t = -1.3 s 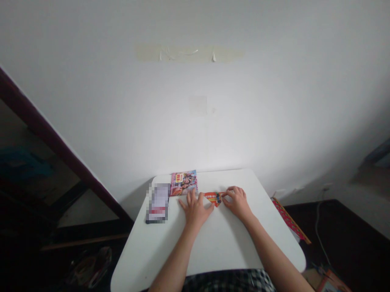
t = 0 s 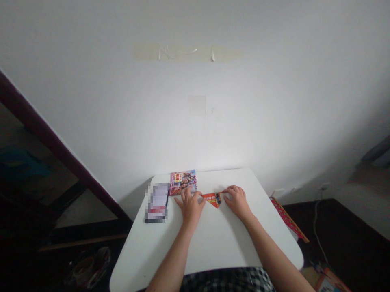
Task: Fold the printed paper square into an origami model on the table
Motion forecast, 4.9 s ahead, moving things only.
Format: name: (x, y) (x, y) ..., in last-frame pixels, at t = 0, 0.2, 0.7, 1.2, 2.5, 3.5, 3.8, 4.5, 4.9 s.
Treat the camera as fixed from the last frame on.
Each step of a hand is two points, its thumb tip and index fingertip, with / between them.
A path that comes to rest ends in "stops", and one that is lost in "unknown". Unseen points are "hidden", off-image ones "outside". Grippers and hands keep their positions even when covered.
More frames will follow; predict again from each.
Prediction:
red printed origami paper: (213, 200) (213, 200) (213, 200) (213, 200) (213, 197) (215, 200) (216, 199) (215, 191) (215, 193)
left hand: (203, 200)/(201, 196) (203, 200)/(201, 199) (202, 198)/(201, 198) (207, 203)/(202, 198) (211, 204)/(204, 196) (210, 204)/(206, 195) (209, 201)/(204, 186) (213, 202)/(214, 196) (214, 202)/(215, 196)
right hand: (226, 197)/(223, 193) (227, 197)/(224, 193) (228, 194)/(224, 193) (228, 197)/(224, 196) (219, 203)/(220, 194) (223, 197)/(219, 192) (224, 196)/(222, 196) (218, 199)/(220, 199) (219, 198)/(218, 199)

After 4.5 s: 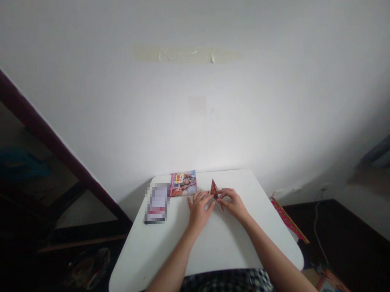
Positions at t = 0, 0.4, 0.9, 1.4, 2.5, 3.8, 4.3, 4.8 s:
right hand: (218, 200)/(220, 200) (219, 199)/(218, 199) (218, 199)/(218, 194) (219, 197)/(218, 195) (219, 197)/(216, 197) (223, 196)/(220, 190) (222, 196)/(219, 192) (223, 200)/(219, 196)

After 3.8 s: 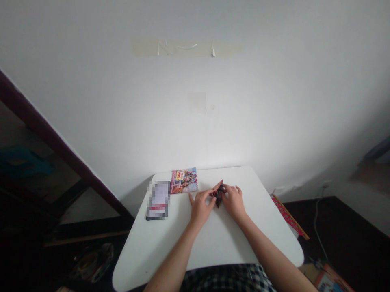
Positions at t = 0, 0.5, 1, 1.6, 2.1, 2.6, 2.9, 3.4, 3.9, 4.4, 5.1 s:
right hand: (224, 193)/(220, 187) (222, 193)/(219, 189) (223, 197)/(219, 193) (225, 201)/(217, 194) (225, 202)/(215, 197) (224, 202)/(216, 198) (221, 199)/(216, 196) (223, 198)/(217, 191) stops

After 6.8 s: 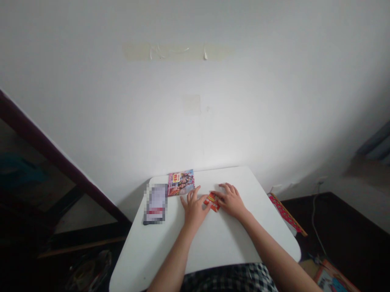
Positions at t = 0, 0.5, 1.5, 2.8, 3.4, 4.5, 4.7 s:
red printed origami paper: (213, 201) (214, 200) (211, 192) stops
left hand: (209, 204)/(209, 198) (211, 203)/(211, 194) (212, 197)/(209, 186) stops
right hand: (218, 199)/(213, 192) (217, 197)/(212, 190) (217, 190)/(215, 187) (221, 192)/(223, 191) (217, 195)/(215, 188) (219, 193)/(221, 191) (220, 193)/(218, 187)

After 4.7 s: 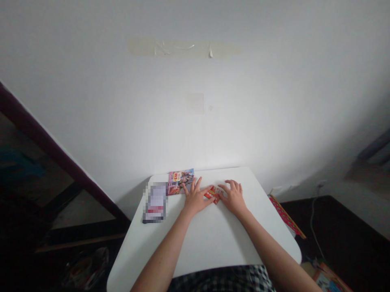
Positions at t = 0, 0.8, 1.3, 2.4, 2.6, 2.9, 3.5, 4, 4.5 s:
left hand: (214, 199)/(212, 187) (213, 200)/(211, 191) (211, 201)/(205, 200) (209, 196)/(207, 190) (208, 196)/(206, 190) (208, 196)/(206, 189) (209, 196)/(211, 189) (212, 199)/(210, 190) (213, 201)/(212, 192)

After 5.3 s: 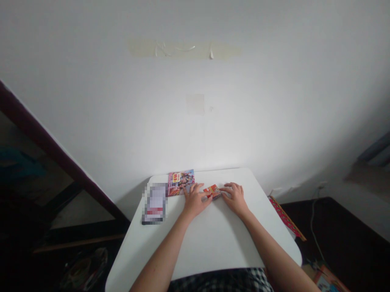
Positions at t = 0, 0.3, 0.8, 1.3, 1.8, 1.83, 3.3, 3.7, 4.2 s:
left hand: (212, 198)/(212, 194) (212, 200)/(212, 194) (212, 202)/(213, 197) (217, 207)/(216, 200) (218, 208)/(216, 201) (217, 207)/(216, 201) (218, 207)/(217, 201) (217, 206)/(216, 201) (218, 207)/(217, 197)

